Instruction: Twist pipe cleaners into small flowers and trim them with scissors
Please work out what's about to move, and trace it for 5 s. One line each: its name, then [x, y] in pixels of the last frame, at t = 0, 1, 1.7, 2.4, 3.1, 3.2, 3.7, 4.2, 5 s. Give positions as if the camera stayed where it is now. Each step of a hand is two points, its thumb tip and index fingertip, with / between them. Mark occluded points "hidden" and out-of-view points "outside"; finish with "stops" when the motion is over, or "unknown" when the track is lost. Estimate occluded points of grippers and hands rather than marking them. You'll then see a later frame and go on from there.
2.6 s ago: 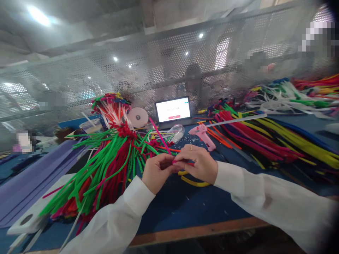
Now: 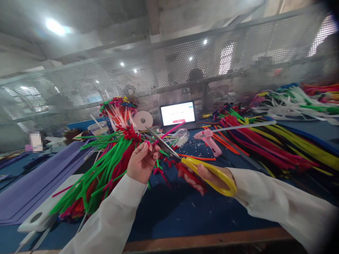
scissors with yellow and red handles: [185, 163] [185, 165] [186, 165] [192, 176] [192, 180] stops
short pink pipe cleaner: hidden hidden hidden hidden [179, 154] [180, 153] [182, 165] [184, 164] [187, 164]
left hand: [149, 145]/[151, 152] [150, 146]/[152, 152] [151, 146]/[153, 152] [150, 144]/[147, 136] [166, 157]/[173, 152] [169, 159]/[177, 151] [183, 171]/[185, 166] [180, 160]/[178, 166] [184, 163]/[184, 170]
right hand: [196, 165]/[183, 177] [196, 171]/[184, 180] [185, 171]/[186, 179] [196, 181]/[200, 170] [189, 153]/[188, 153] [188, 154]/[189, 156] [188, 154]/[190, 160] [189, 157]/[194, 162] [187, 155]/[194, 163]

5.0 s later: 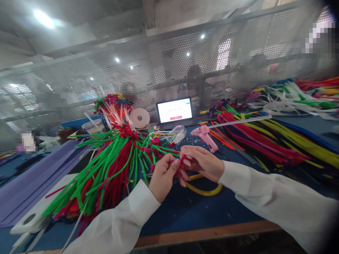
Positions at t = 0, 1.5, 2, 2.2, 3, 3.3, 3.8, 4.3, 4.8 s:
short pink pipe cleaner: [183, 161] [183, 163] [178, 154] [179, 156] [185, 164] [180, 165] [179, 166] [185, 162] [180, 168]
left hand: [180, 160]/[180, 167] [184, 164]/[181, 170] [176, 157]/[175, 165] [175, 157]/[174, 165] [178, 173]/[179, 178] [180, 160]/[177, 170] [180, 170]/[178, 172] [179, 166]/[177, 172] [180, 163]/[175, 173]
right hand: [183, 152]/[190, 160] [181, 153]/[188, 163] [186, 144]/[182, 151] [187, 141]/[183, 155] [182, 167]/[184, 169] [184, 167]/[183, 171] [181, 164]/[183, 169] [184, 167]/[183, 169] [185, 167]/[183, 168]

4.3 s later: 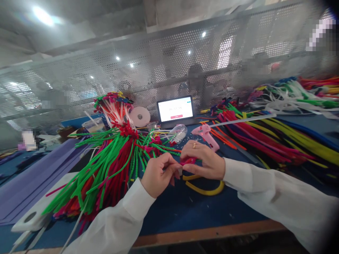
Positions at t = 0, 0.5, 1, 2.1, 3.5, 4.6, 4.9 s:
short pink pipe cleaner: [186, 162] [181, 167] [182, 165] [183, 166] [183, 164] stops
left hand: [180, 165]/[178, 171] [181, 162]/[176, 172] [180, 163]/[174, 172] [176, 167]/[177, 167] [191, 172]/[189, 175] [188, 169]/[187, 173] [187, 168]/[184, 173]
right hand: [185, 166]/[184, 168] [187, 166]/[184, 168] [187, 163]/[186, 167] [182, 159]/[184, 165] [184, 158]/[189, 164] [186, 157]/[186, 158] [187, 167]/[184, 161]

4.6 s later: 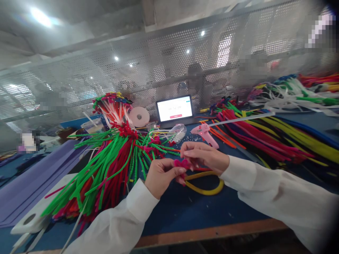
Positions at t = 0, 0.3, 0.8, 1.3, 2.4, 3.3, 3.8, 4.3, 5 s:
left hand: [187, 169]/[186, 173] [185, 169]/[183, 173] [182, 168]/[179, 158] [177, 165]/[178, 162] [179, 168]/[176, 166] [179, 164]/[176, 164] [180, 163]/[178, 163] [181, 166]/[178, 170] [181, 164]/[179, 168]
right hand: [184, 157]/[184, 158] [186, 167]/[183, 161] [182, 157]/[185, 160] [182, 155]/[184, 160] [186, 167]/[186, 163] [184, 160]/[186, 162] [182, 158]/[181, 157] [184, 167]/[184, 165] [184, 162]/[185, 165]

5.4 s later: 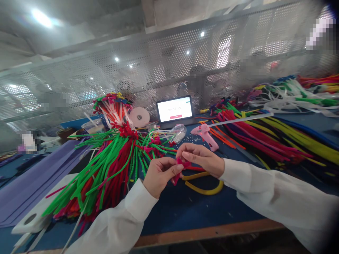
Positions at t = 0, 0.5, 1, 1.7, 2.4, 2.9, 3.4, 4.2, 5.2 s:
short pink pipe cleaner: [180, 166] [183, 171] [184, 161] [182, 167] [180, 162] [183, 163] [183, 164] [181, 161] [166, 158]
left hand: [183, 166]/[181, 171] [187, 171]/[182, 174] [184, 169]/[183, 169] [173, 170]/[182, 170] [175, 166]/[177, 164] [183, 166]/[185, 169] [182, 167]/[187, 170] [177, 163]/[180, 156] [174, 162]/[172, 161]
right hand: [183, 156]/[181, 160] [181, 164]/[183, 165] [183, 161]/[185, 161] [181, 171]/[183, 170] [180, 169]/[183, 165] [184, 155]/[175, 159] [185, 169]/[182, 164] [182, 164]/[182, 162] [202, 180]/[199, 168]

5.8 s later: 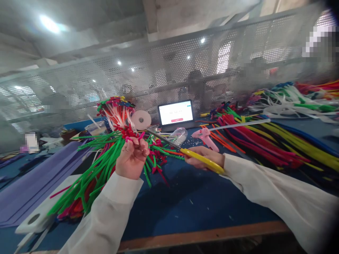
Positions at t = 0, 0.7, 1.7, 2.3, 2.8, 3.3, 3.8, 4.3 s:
scissors with yellow and red handles: [184, 151] [183, 162] [187, 152] [187, 165] [187, 168] stops
short pink pipe cleaner: [135, 140] [146, 145] [145, 141] [134, 139] [141, 145] hidden hidden hidden
left hand: [131, 141]/[136, 144] [142, 144]/[146, 151] [142, 142]/[149, 142] [135, 140]/[133, 134] [141, 141]/[143, 138] [170, 161]/[175, 159] [165, 159]/[169, 157] [144, 152]/[145, 149]
right hand: [187, 160]/[189, 161] [193, 167]/[184, 180] [184, 156]/[193, 165] [188, 172]/[197, 166] [185, 169]/[188, 167] [184, 161]/[177, 150] [183, 166]/[178, 142] [186, 158]/[181, 160]

